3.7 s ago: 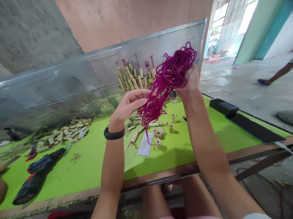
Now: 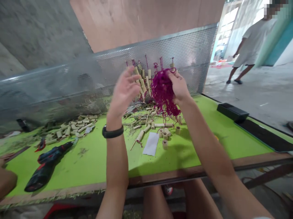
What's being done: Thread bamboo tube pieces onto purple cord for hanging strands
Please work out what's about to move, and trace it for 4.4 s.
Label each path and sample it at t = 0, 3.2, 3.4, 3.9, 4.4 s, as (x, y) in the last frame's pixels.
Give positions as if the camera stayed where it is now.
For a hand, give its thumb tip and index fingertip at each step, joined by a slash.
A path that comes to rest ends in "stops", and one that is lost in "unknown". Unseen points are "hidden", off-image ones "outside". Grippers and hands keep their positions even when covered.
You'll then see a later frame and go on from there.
tangled purple cord bundle: (164, 90) (111, 97) (123, 96) (131, 112) (148, 123)
right hand: (160, 68)/(161, 74) (175, 66)/(170, 81) (195, 65)/(184, 72) (196, 55)/(179, 73) (147, 71)/(149, 91)

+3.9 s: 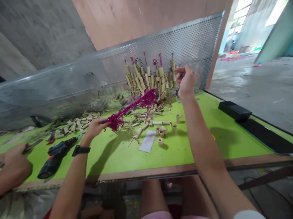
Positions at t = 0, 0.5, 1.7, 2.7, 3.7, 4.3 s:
tangled purple cord bundle: (128, 111) (143, 122) (130, 128) (135, 130) stops
left hand: (111, 122)/(110, 122) (149, 107)/(149, 102) (142, 112)/(142, 118) (155, 121)/(155, 120) (156, 120)/(152, 120) (155, 122)/(152, 120)
right hand: (191, 52)/(175, 72) (139, 71)/(143, 91) (146, 112)/(153, 118) (155, 121)/(154, 123) (156, 115)/(155, 113) (155, 120)/(156, 123)

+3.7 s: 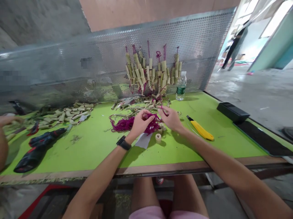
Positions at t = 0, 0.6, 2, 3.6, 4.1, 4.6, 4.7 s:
tangled purple cord bundle: (133, 124) (132, 125) (132, 124) (137, 121) (138, 122) (142, 120) (142, 120)
right hand: (157, 110)/(155, 108) (154, 116)/(154, 119) (153, 116)/(153, 116) (162, 103)/(165, 110) (164, 102)/(161, 106) (150, 123)/(156, 126) (149, 123)/(152, 124)

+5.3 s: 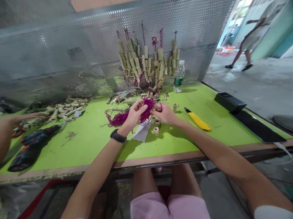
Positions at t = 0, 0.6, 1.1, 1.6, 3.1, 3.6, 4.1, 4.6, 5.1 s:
tangled purple cord bundle: (139, 113) (137, 111) (133, 112) (133, 114) (129, 115) (135, 111) (130, 113) (129, 118) (130, 118)
left hand: (149, 106)/(146, 104) (144, 102)/(140, 103) (136, 101)/(132, 103) (146, 104)/(143, 104) (146, 102)/(141, 107) (126, 97)/(126, 102) (91, 98)/(87, 102) (149, 113)/(152, 111) (148, 112)/(147, 115)
right hand: (147, 111)/(151, 115) (151, 102)/(154, 110) (162, 98)/(165, 91) (158, 94)/(150, 97) (157, 101)/(149, 102) (157, 100)/(162, 105) (158, 98)/(161, 104) (151, 108)/(150, 112) (150, 110)/(160, 113)

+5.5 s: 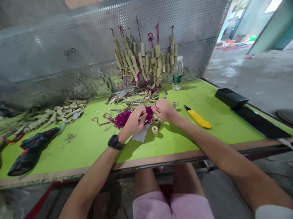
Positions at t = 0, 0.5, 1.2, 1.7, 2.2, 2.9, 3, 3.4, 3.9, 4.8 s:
tangled purple cord bundle: (127, 118) (127, 118) (124, 119) (125, 119) (131, 115) (127, 119) (130, 120) (132, 120) stops
left hand: (147, 113)/(145, 117) (145, 111)/(143, 114) (144, 108)/(145, 106) (145, 110)/(145, 111) unknown
right hand: (151, 107)/(155, 112) (150, 105)/(152, 104) (146, 114)/(147, 113) (146, 113)/(148, 115) (148, 111)/(150, 114) (144, 114)/(147, 117) (144, 112)/(147, 117) (145, 113)/(148, 111) (144, 114)/(144, 115) (151, 100)/(150, 104)

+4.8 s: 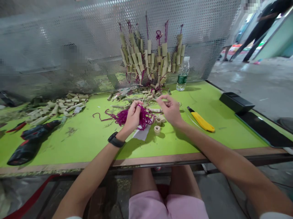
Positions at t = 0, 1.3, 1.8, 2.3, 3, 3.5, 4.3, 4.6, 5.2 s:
left hand: (142, 102)/(143, 105) (141, 102)/(142, 105) (139, 101)/(139, 104) (140, 101)/(141, 105) (144, 104)/(143, 108) (149, 106)/(144, 107) (147, 104)/(142, 106) (145, 105)/(145, 106) (149, 111)/(149, 110)
right hand: (156, 99)/(154, 102) (149, 106)/(151, 111) (149, 105)/(152, 106) (144, 117)/(144, 108) (150, 105)/(153, 91) (145, 115)/(152, 93) (149, 109)/(154, 92) (152, 107)/(154, 92) (154, 105)/(157, 91)

